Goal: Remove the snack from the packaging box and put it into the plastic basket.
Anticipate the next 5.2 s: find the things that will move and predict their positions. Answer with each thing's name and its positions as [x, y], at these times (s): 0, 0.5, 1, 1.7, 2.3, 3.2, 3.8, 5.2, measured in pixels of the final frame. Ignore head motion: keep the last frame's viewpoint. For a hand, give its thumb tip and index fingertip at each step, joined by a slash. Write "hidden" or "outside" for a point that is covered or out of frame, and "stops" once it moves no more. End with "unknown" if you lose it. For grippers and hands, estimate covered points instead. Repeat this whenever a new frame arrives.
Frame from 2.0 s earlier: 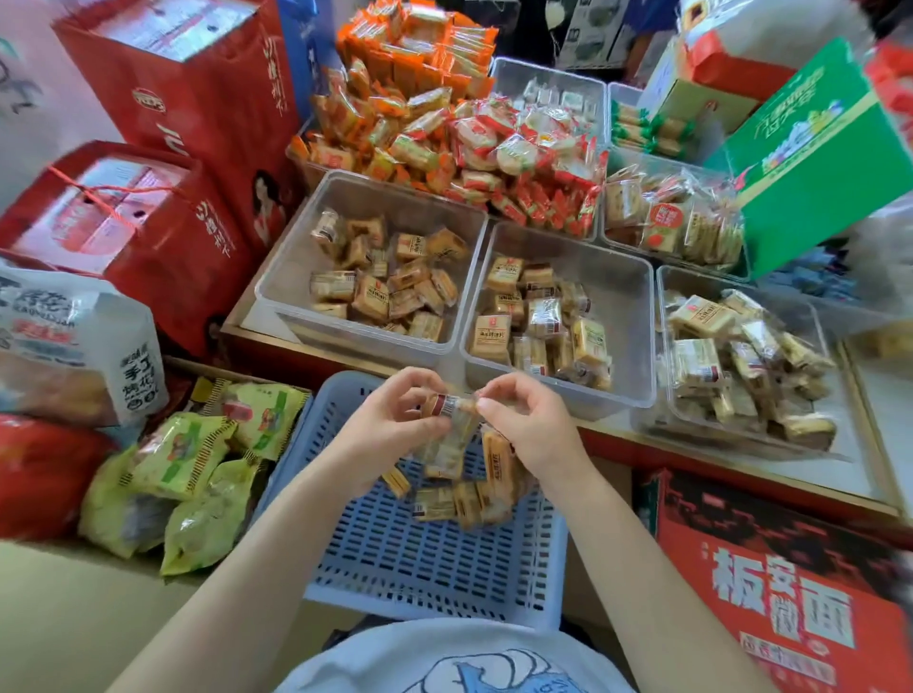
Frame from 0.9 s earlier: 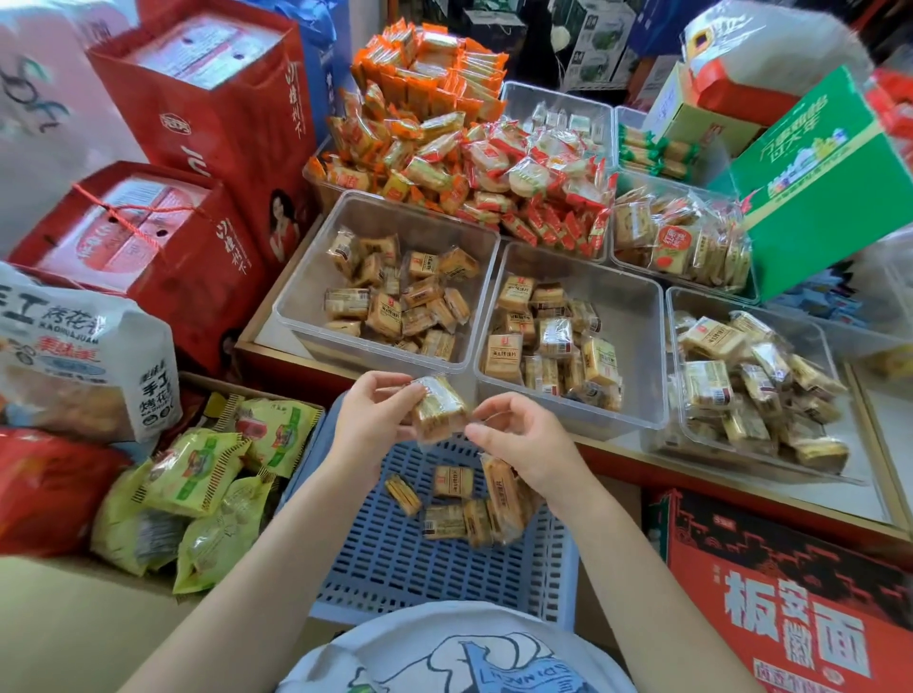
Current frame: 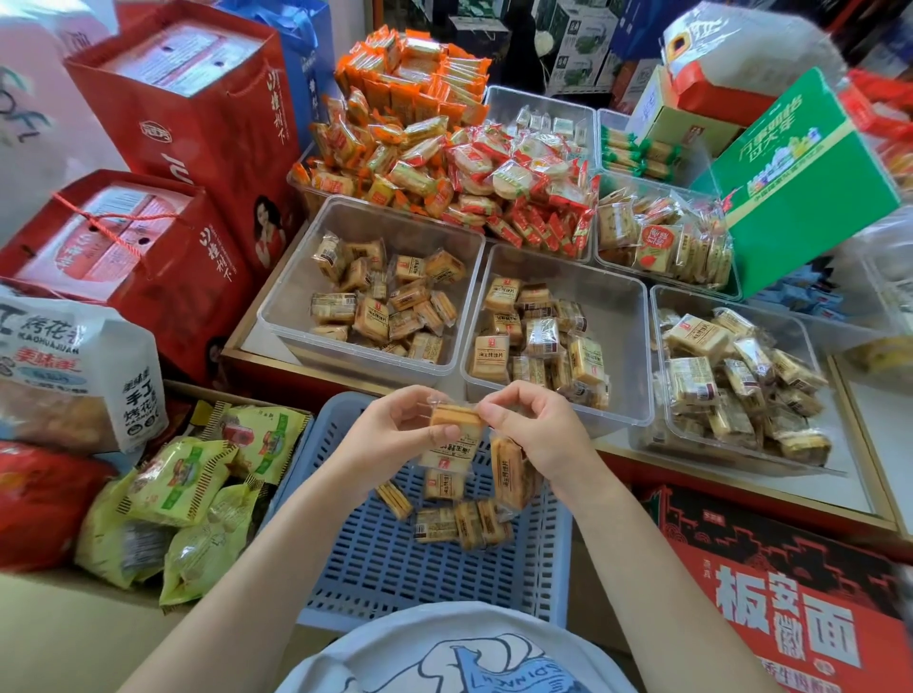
clear-wrapped tan cracker packet: [452, 437] [452, 457] [452, 428] [435, 424] [436, 418] [427, 408] [434, 401] [462, 415]
clear-wrapped tan cracker packet: [509, 472] [500, 469] [495, 454] [469, 446] [472, 449] [472, 389] [454, 451] [517, 411]
left hand: [463, 431]/[455, 408] [456, 401]/[468, 407] [484, 431]/[462, 411] [476, 423]/[449, 397] [482, 439]/[453, 408] [440, 396]/[434, 394] [462, 394]/[443, 387] [463, 402]/[457, 399]
right hand: [480, 405]/[481, 412] [476, 399]/[479, 415] [502, 408]/[501, 409] [484, 395]/[485, 396] [474, 392]/[469, 392] [445, 429]/[461, 360] [450, 408]/[464, 401] [514, 398]/[518, 403]

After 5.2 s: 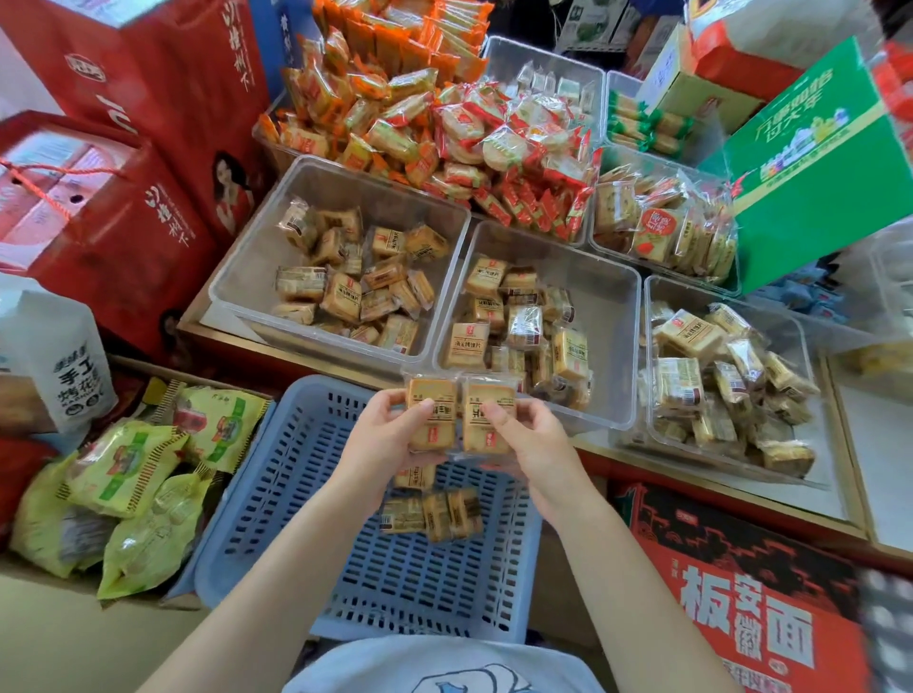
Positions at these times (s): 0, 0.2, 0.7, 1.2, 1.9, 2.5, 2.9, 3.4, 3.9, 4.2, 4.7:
clear-wrapped tan cracker packet: [431, 412] [455, 375] [503, 300] stops
clear-wrapped tan cracker packet: [488, 414] [537, 390] [554, 314] stops
clear-wrapped tan cracker packet: [341, 296] [341, 296] [341, 296] [341, 296] [337, 286] [325, 272] [299, 286] [331, 281] [386, 403] [403, 451] [411, 493]
clear-wrapped tan cracker packet: [301, 283] [301, 283] [301, 283] [301, 283] [301, 283] [301, 283] hidden hidden hidden [463, 449] [472, 538]
left hand: [429, 402]/[424, 396] [456, 368]/[445, 355] [524, 328]/[517, 291] [468, 299]/[451, 287] [301, 290]/[226, 266] [300, 288]/[228, 270] [301, 294]/[227, 267] [299, 290]/[223, 265] [375, 369]/[395, 364] [407, 423]/[421, 421] [420, 455]/[425, 447]
right hand: [484, 402]/[489, 405] [544, 388]/[548, 382] [538, 339]/[552, 305] [518, 280]/[522, 276] [316, 293]/[340, 268] [321, 253]/[334, 270] [291, 278]/[326, 278] [321, 276]/[339, 272] [415, 359]/[413, 367] [482, 421]/[464, 423] [448, 456]/[442, 460]

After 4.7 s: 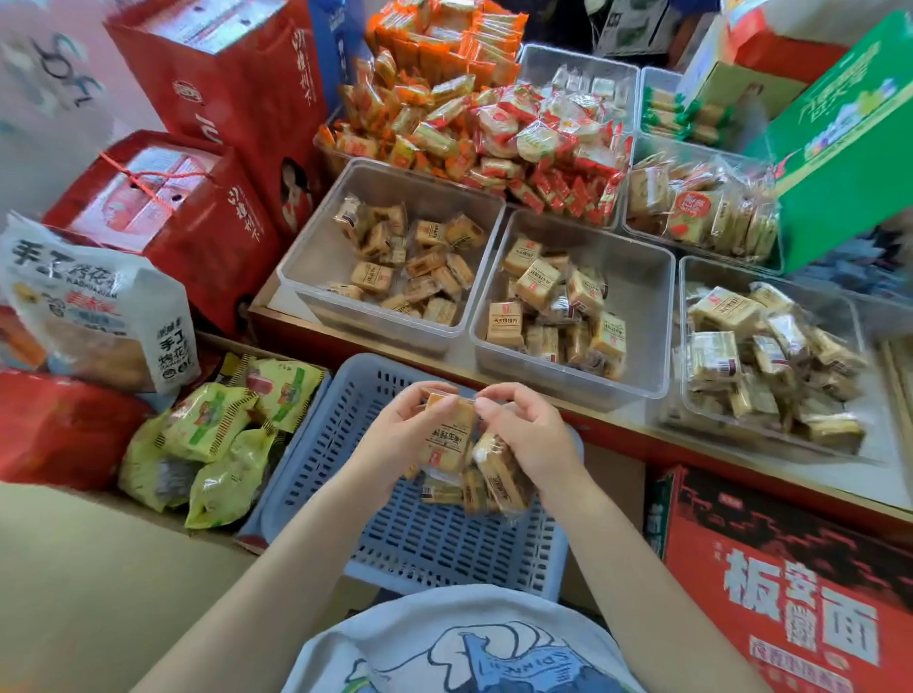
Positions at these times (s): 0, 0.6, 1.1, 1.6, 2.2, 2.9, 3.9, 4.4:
clear-wrapped tan cracker packet: [447, 434] [418, 440] [434, 434] [468, 399] [466, 402] [471, 378] [473, 391] [459, 386]
clear-wrapped tan cracker packet: [501, 472] [472, 465] [490, 464] [508, 440] [520, 448] [520, 439] [506, 403] [492, 397]
left hand: [455, 398]/[459, 394] [426, 388]/[431, 397] [438, 377]/[451, 393] [479, 432]/[463, 375] [450, 375]/[477, 393] [430, 364]/[436, 377] [509, 391]/[480, 375] [491, 392]/[469, 355]
right hand: [480, 398]/[474, 403] [458, 402]/[457, 415] [472, 399]/[476, 412] [507, 370]/[508, 393] [508, 376]/[504, 381] [512, 370]/[508, 383] [518, 339]/[505, 361] [509, 349]/[507, 367]

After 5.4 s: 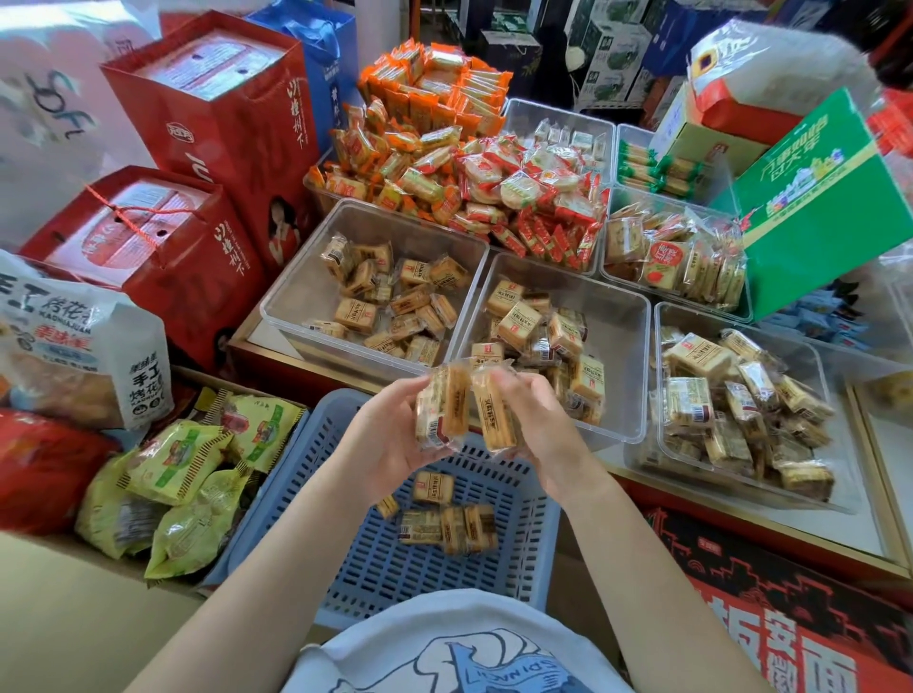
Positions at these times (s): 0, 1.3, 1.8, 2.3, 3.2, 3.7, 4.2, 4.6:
clear-wrapped tan cracker packet: [442, 404] [509, 340] [514, 370] [511, 365] hidden hidden hidden hidden
clear-wrapped tan cracker packet: [494, 409] [542, 327] [538, 344] [543, 363] stops
left hand: [436, 382]/[461, 389] [523, 332]/[512, 300] [521, 361]/[498, 347] [524, 359]/[505, 336] [350, 327]/[274, 303] [349, 339]/[273, 307] stops
right hand: [490, 370]/[493, 380] [552, 320]/[556, 302] [542, 337]/[537, 328] [531, 354]/[537, 334] [340, 309]/[346, 303] [327, 314]/[341, 306] [312, 304]/[338, 313] [307, 304]/[316, 322]

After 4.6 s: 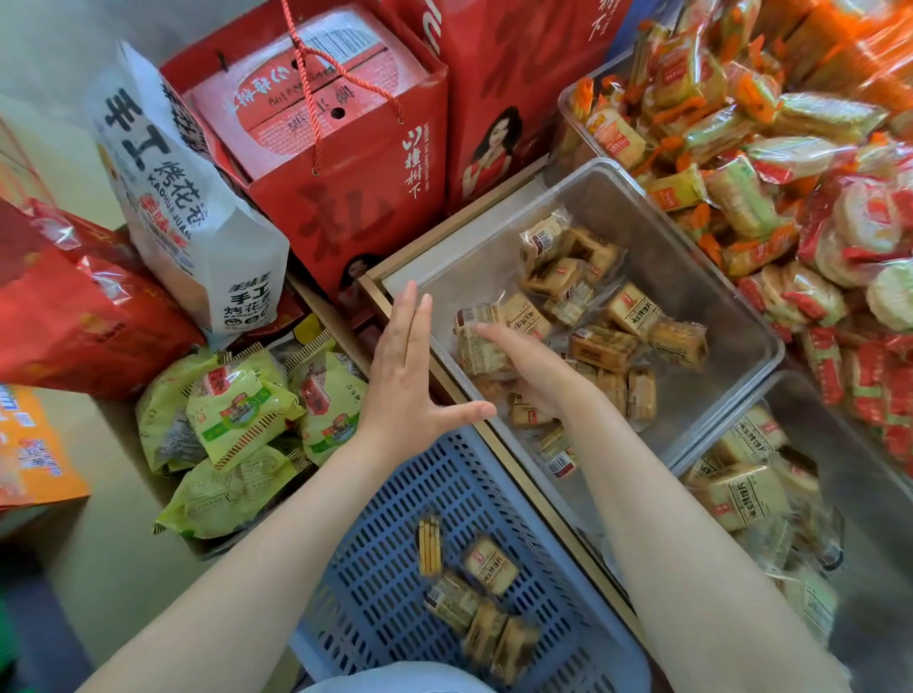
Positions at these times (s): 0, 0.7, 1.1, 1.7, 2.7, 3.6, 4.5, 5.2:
clear-wrapped tan cracker packet: [479, 340] [549, 386] [601, 640] outside outside outside outside outside
clear-wrapped tan cracker packet: hidden [526, 429] [468, 575] outside [498, 685] outside outside outside
left hand: [494, 399]/[421, 295] [502, 414]/[487, 398] [487, 537]/[498, 524] [528, 670]/[524, 685] [514, 692]/[515, 663] outside outside outside/[537, 669]
right hand: [468, 314]/[466, 321] [517, 397]/[504, 372] [579, 611]/[537, 551] outside outside outside outside outside

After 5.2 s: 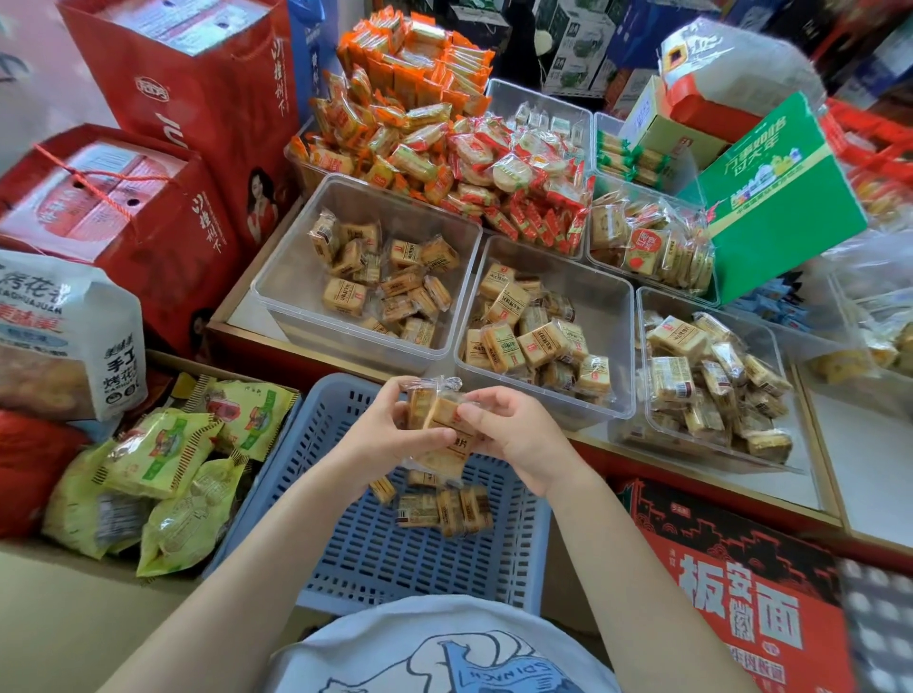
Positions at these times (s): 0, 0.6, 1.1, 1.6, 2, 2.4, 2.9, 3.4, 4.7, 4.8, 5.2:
clear-wrapped tan cracker packet: [445, 436] [461, 437] [504, 413] [473, 382] [521, 320] [562, 312] [562, 294] [578, 305] hidden hidden hidden
clear-wrapped tan cracker packet: [424, 410] [432, 456] [487, 448] [478, 433] [485, 362] [518, 285] [546, 291] [548, 308] hidden hidden hidden
left hand: [455, 433]/[434, 388] [471, 388]/[463, 383] [514, 408]/[494, 400] [477, 375]/[477, 395] [470, 323]/[480, 336] [529, 280]/[515, 277] [549, 275]/[537, 279] [562, 304]/[542, 281] [373, 318]/[352, 301] stops
right hand: [460, 409]/[459, 404] [481, 393]/[476, 399] [525, 368]/[520, 367] [505, 402]/[509, 391] [537, 339]/[540, 336] [575, 283]/[572, 293] [565, 275]/[549, 285] [576, 281]/[571, 268] [385, 291]/[395, 268] [383, 290]/[395, 269] [380, 263]/[392, 274]

